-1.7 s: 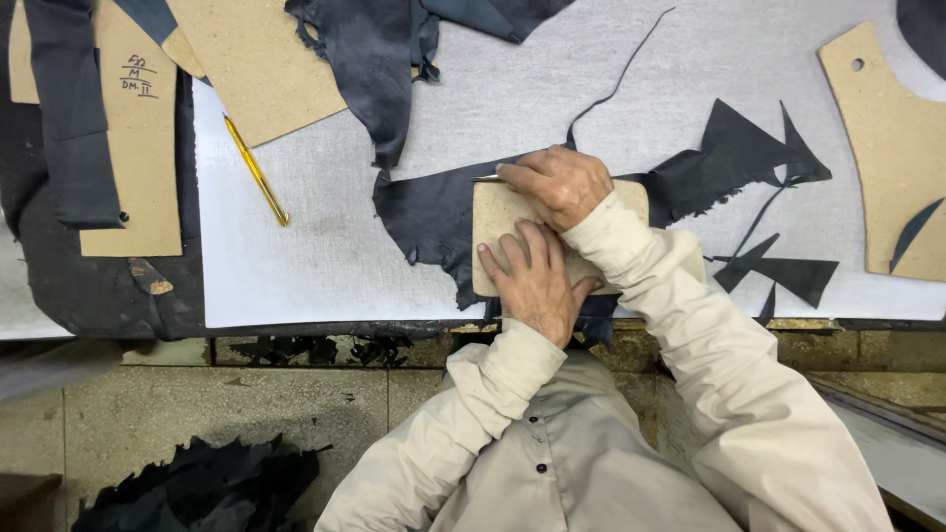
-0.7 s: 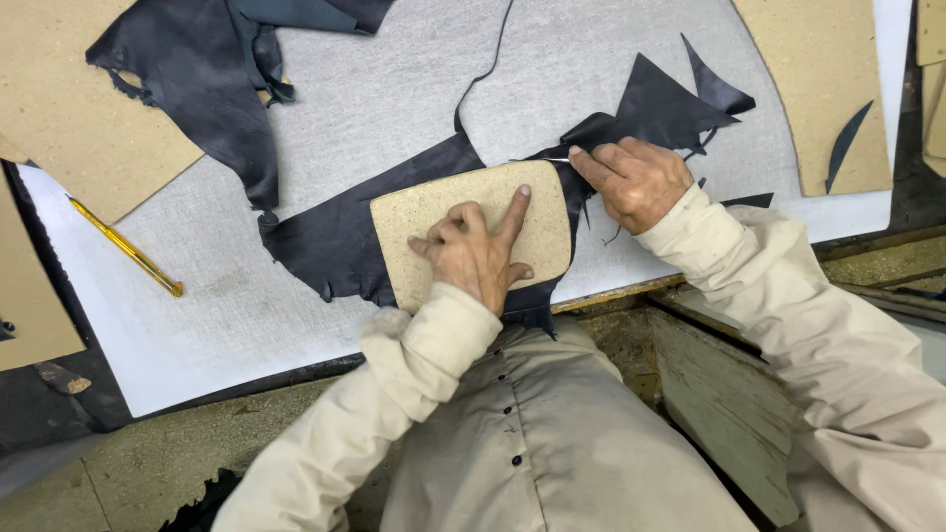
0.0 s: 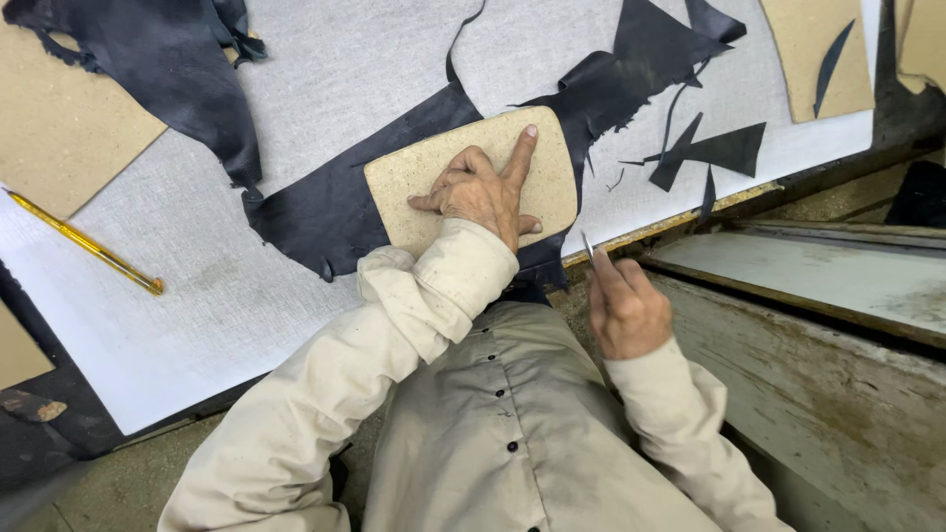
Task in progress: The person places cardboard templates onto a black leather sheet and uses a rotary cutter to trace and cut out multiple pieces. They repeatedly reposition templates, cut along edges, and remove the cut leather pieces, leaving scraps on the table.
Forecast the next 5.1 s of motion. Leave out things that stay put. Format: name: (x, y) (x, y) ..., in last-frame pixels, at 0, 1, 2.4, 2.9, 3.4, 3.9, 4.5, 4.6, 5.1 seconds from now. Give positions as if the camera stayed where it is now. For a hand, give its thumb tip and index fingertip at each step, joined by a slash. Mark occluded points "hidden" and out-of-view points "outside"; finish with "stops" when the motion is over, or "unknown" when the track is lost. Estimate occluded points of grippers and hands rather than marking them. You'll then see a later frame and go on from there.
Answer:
green-handled cutting knife: (590, 248) hidden (638, 201) (665, 97) (541, 246) (522, 198) (481, 240) (468, 256) (525, 234)
yellow pen: (86, 242) (86, 242) (86, 242) (86, 242) (86, 218) outside outside outside hidden
large ragged black leather remnant: (170, 66) (170, 66) (170, 66) (170, 66) (170, 66) (170, 66) (170, 66) (170, 66) (178, 33)
left hand: (544, 233)/(534, 133) (549, 126)/(491, 137) (435, 208)/(501, 162) (435, 213)/(501, 154) (225, 220)/(161, 232) (22, 405)/(23, 405) outside outside (329, 225)/(278, 205)
right hand: (594, 267)/(599, 246) (418, 259)/(406, 246) (604, 232)/(576, 216) (651, 148)/(612, 151) (513, 245)/(511, 204) (492, 196)/(506, 162) (462, 228)/(465, 202) (449, 242)/(448, 213) (499, 233)/(510, 175)

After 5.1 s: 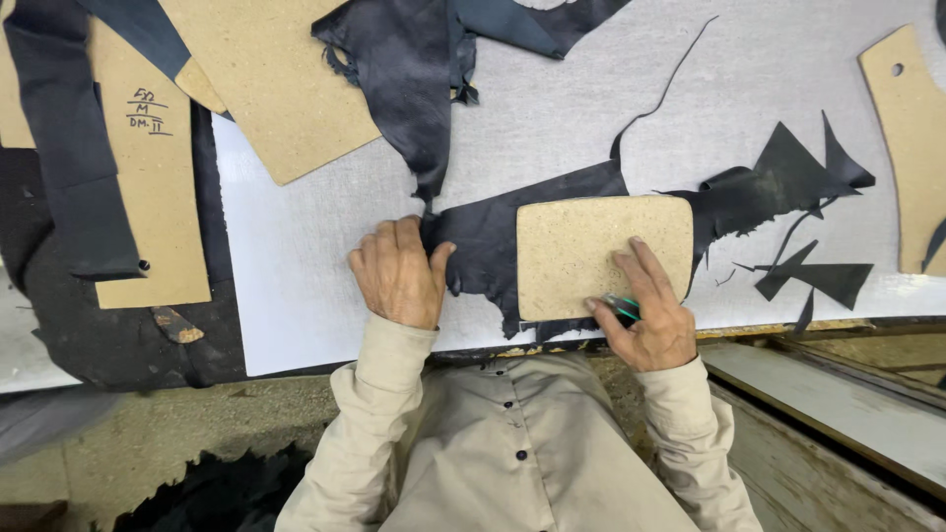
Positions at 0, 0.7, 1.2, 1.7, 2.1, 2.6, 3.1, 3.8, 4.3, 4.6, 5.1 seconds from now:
green-handled cutting knife: (622, 307) (677, 330) (818, 324) (789, 304) (733, 298) (638, 263) (616, 309) (803, 300) (787, 292) (761, 218) (688, 328)
rounded rectangular cardboard template: (603, 257) (596, 257) (816, 193) (790, 176) (629, 242) (402, 250) (142, 216) stops
rounded rectangular leather piece: hidden hidden (596, 262) (513, 215) (497, 215) (384, 224) (154, 144) stops
large ragged black leather remnant: (402, 74) (389, 41) stops
jagged pointed black leather scrap: (766, 189) (766, 189) (766, 189) (766, 189) (766, 189) (766, 189) (766, 189) (751, 191) (657, 224) (604, 217) (560, 365)
small angular black leather scrap: (820, 278) (820, 278) (820, 278) (820, 278) (820, 278) (820, 278) (820, 278) (807, 279) (726, 279) (712, 265) (712, 265)
left hand: (448, 249)/(414, 221) (549, 312)/(533, 271) (542, 262)/(513, 250) (466, 245)/(421, 206) (447, 245)/(435, 231) (319, 312)/(317, 273) (331, 284)/(318, 251) (676, 243)/(663, 194) (619, 232)/(602, 217) (563, 229)/(536, 193) (431, 216)/(385, 169)
right hand: (596, 299)/(625, 253) (656, 314)/(689, 273) (823, 276)/(817, 303) (785, 260)/(780, 271) (714, 265)/(712, 257) (609, 251)/(622, 225) (601, 286)/(618, 265) (783, 292)/(819, 265) (758, 281)/(764, 259) (725, 219)/(763, 203) (650, 327)/(647, 310)

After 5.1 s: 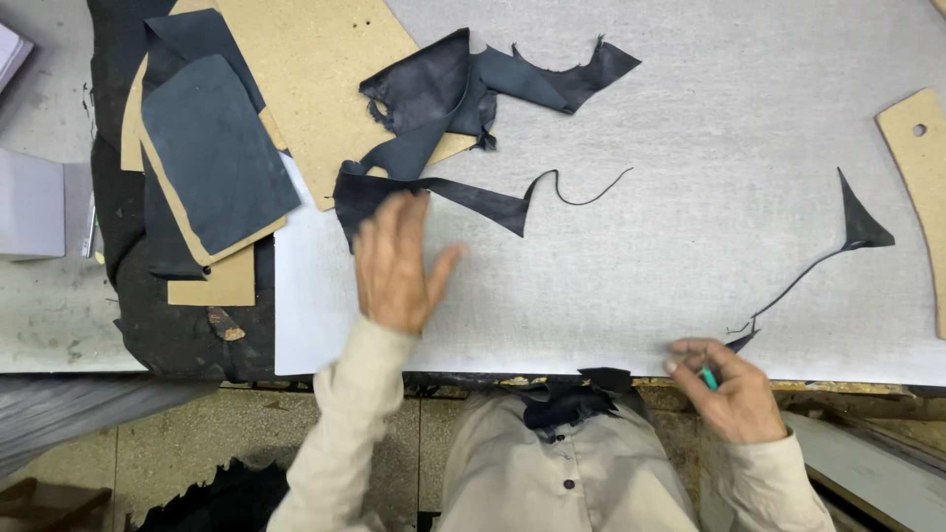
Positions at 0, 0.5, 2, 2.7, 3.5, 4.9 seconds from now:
green-handled cutting knife: (708, 378) (607, 349) (816, 311) (765, 339) (540, 397) outside
large ragged black leather remnant: (426, 100) (562, 245) (667, 267) (659, 268) (646, 259) (646, 259)
left hand: (454, 248)/(416, 204) (506, 383)/(525, 376) (584, 364)/(571, 300) (572, 350)/(528, 269) (468, 323)/(451, 279) (684, 321)/(642, 252)
right hand: (668, 373)/(666, 356) (600, 356)/(578, 312) (808, 307)/(856, 259) (749, 312)/(781, 275) (501, 411)/(492, 349) outside

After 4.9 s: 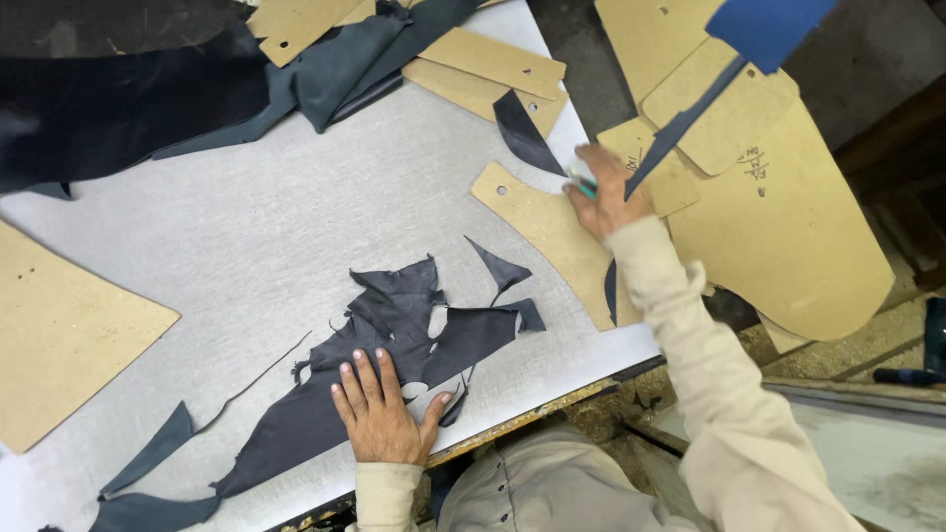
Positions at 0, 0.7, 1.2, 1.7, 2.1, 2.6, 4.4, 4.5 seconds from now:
green-handled cutting knife: (582, 186) (577, 237) (687, 222) (748, 281) (842, 347) outside hidden hidden
large curved cardboard template: (791, 222) (791, 222) (791, 222) (791, 222) (773, 241) (845, 223) (662, 280) (662, 280)
small tag-shaped cardboard template: hidden hidden hidden hidden hidden (690, 263) (519, 399) (491, 423)
left hand: (446, 396)/(379, 354) (440, 395)/(381, 355) (438, 400)/(374, 358) (433, 403)/(372, 362) (427, 408)/(367, 365) (423, 406)/(361, 365) (527, 463)/(524, 441) (505, 487)/(499, 471)
right hand: (571, 186)/(581, 147) (567, 236)/(570, 202) (656, 233)/(702, 191) (721, 279)/(763, 249) (807, 330)/(880, 335) outside (777, 328)/(778, 340) unknown

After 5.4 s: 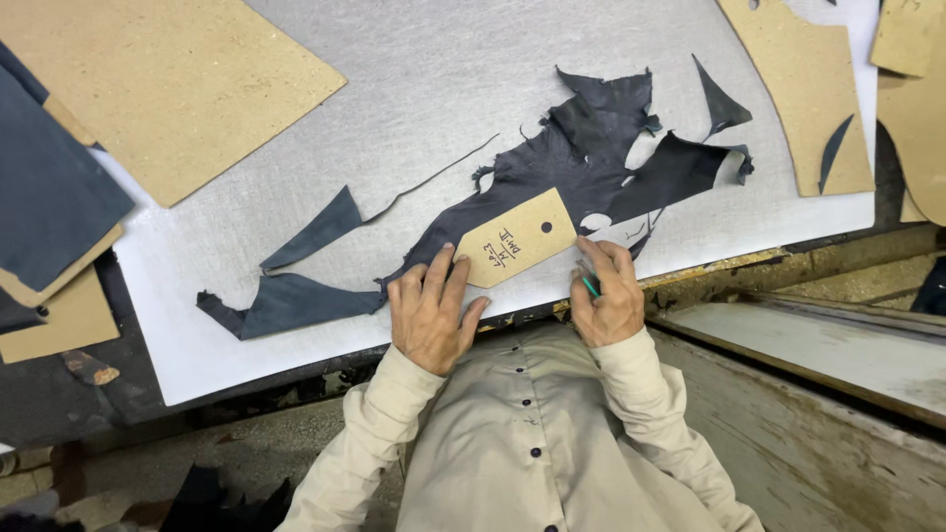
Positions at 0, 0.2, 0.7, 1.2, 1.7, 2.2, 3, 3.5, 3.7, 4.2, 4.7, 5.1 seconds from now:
green-handled cutting knife: (587, 281) (575, 280) (557, 292) (562, 293) (556, 299) (596, 267) (568, 220) (551, 193) (549, 199) (602, 296) (443, 286) (453, 290)
small tag-shaped cardboard template: (513, 239) (507, 236) (486, 235) (483, 234) (485, 233) (479, 239) stops
left hand: (482, 301)/(465, 258) (476, 286)/(458, 247) (441, 290)/(426, 254) (439, 289)/(422, 260) (442, 291)/(423, 263) (477, 295)/(442, 253) (581, 338)/(535, 257) (570, 337)/(529, 244) (560, 331)/(518, 240) (522, 317)/(517, 240) (503, 229)/(539, 216) (497, 251)/(562, 227)
right hand: (583, 274)/(586, 237) (573, 285)/(569, 240) (559, 295)/(550, 245) (560, 294)/(546, 247) (556, 296)/(543, 251) (588, 275)/(589, 236) (507, 224)/(476, 202) (589, 197)/(557, 182) (586, 214)/(559, 191) (595, 307)/(597, 281) (470, 305)/(457, 284) (464, 306)/(448, 281)

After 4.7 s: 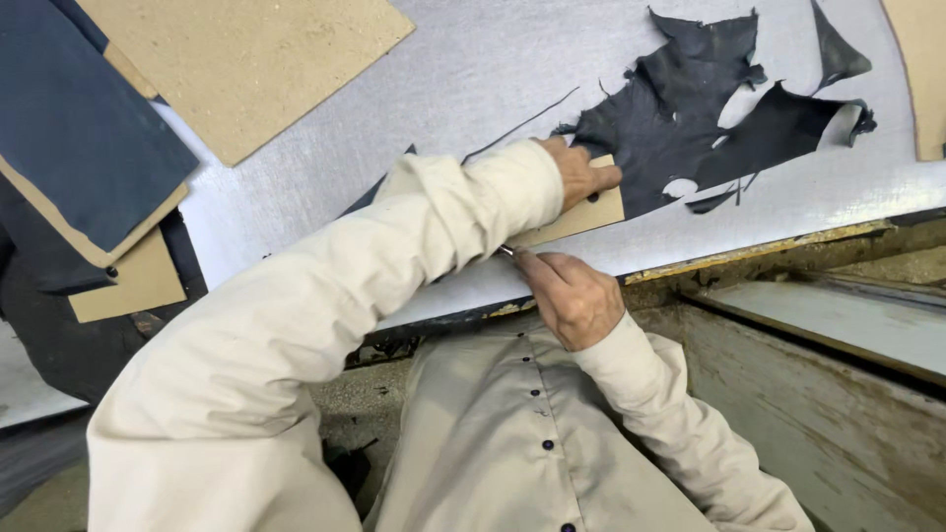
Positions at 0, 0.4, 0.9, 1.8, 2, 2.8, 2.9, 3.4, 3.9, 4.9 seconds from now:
green-handled cutting knife: (511, 253) (519, 257) (529, 263) (495, 252) (489, 261) hidden hidden hidden hidden (499, 246)
left hand: (568, 194)/(607, 180) (559, 217)/(629, 192) (559, 227)/(632, 198) (645, 214)/(607, 214) (627, 236)/(612, 228) (614, 248)/(625, 235) (617, 249)/(629, 234) (608, 246)/(633, 221) (583, 246)/(636, 209) (487, 239)/(490, 228)
right hand: (539, 273)/(527, 251) (529, 274)/(514, 248) (561, 286)/(539, 255) (484, 273)/(498, 251) (483, 287)/(495, 264) (530, 278)/(517, 257) (531, 281)/(520, 259) (501, 280)/(504, 260) (537, 263)/(535, 252) (493, 271)/(501, 246)

